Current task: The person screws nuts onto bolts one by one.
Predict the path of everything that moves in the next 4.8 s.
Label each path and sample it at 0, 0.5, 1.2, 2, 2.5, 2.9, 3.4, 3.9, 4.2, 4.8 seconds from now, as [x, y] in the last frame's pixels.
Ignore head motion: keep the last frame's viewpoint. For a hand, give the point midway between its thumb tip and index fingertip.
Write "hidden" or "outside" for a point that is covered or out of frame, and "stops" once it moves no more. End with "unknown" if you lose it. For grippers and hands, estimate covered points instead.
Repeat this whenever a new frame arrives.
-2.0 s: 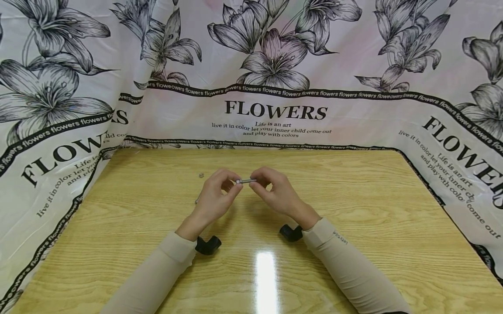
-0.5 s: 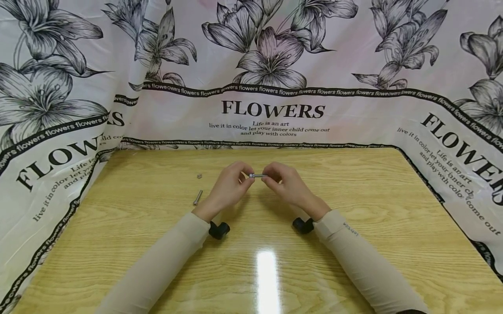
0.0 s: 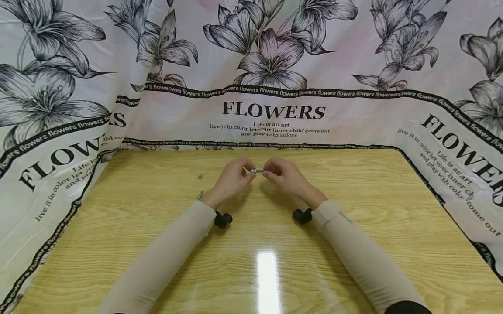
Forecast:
left hand: [259, 172] [260, 168] [258, 172] [257, 176] [258, 176] [258, 174] [257, 175] [254, 176] [250, 178] [237, 182]

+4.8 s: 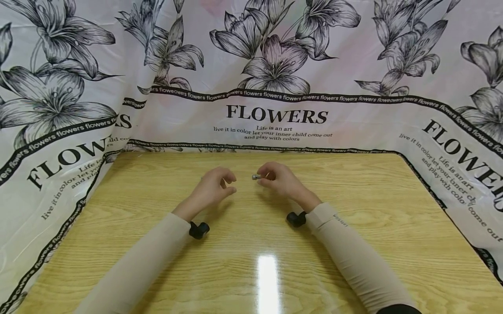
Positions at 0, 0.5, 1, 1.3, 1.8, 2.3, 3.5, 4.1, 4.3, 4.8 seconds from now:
steel bolt: hidden hidden hidden hidden [202, 199] [202, 199] [195, 191] [194, 187] [194, 187] [191, 183]
left hand: [240, 184] [232, 187] [221, 191] [214, 192] [207, 198] [206, 201] [198, 193] [195, 187] [194, 186] [191, 183]
right hand: [262, 177] [256, 178] [251, 180] [249, 181] [245, 182] [239, 184] [224, 183] [217, 179] [214, 177] [211, 176]

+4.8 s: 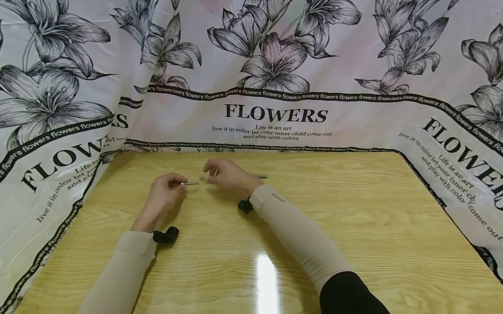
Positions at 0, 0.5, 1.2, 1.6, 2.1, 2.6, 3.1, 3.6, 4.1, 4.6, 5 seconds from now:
steel bolt: [189, 183] [185, 182] [183, 182] [184, 182] [184, 182] [184, 182] [188, 182] [194, 183] [202, 182] [213, 183] [221, 182]
steel hex nut: [202, 179] [202, 179] [201, 177] [202, 179] [203, 179] [204, 179] [206, 180] [214, 180] [225, 180] [232, 179] [237, 179]
left hand: [190, 183] [185, 182] [184, 181] [185, 181] [185, 181] [185, 181] [188, 181] [195, 182] [202, 182] [213, 182] [221, 181]
right hand: [210, 176] [207, 177] [204, 178] [205, 180] [209, 182] [208, 178] [210, 179] [217, 181] [229, 180] [236, 180] [242, 181]

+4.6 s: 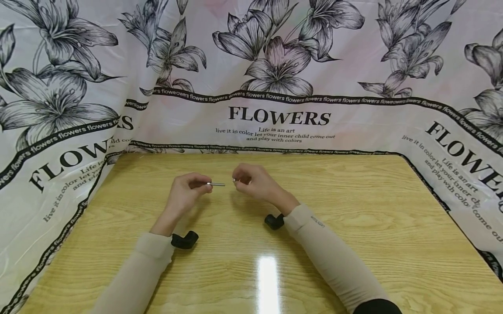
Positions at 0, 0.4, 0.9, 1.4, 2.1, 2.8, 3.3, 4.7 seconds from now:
steel bolt: [216, 184] [224, 183] [235, 182] [242, 182] [248, 181] stops
steel hex nut: [235, 181] [240, 181] [247, 181] [253, 180] [257, 181] stops
left hand: [217, 183] [224, 183] [234, 181] [240, 181] [246, 181] stops
right hand: [239, 182] [245, 183] [252, 183] [258, 183] [262, 183] [262, 183] [262, 181] [259, 185]

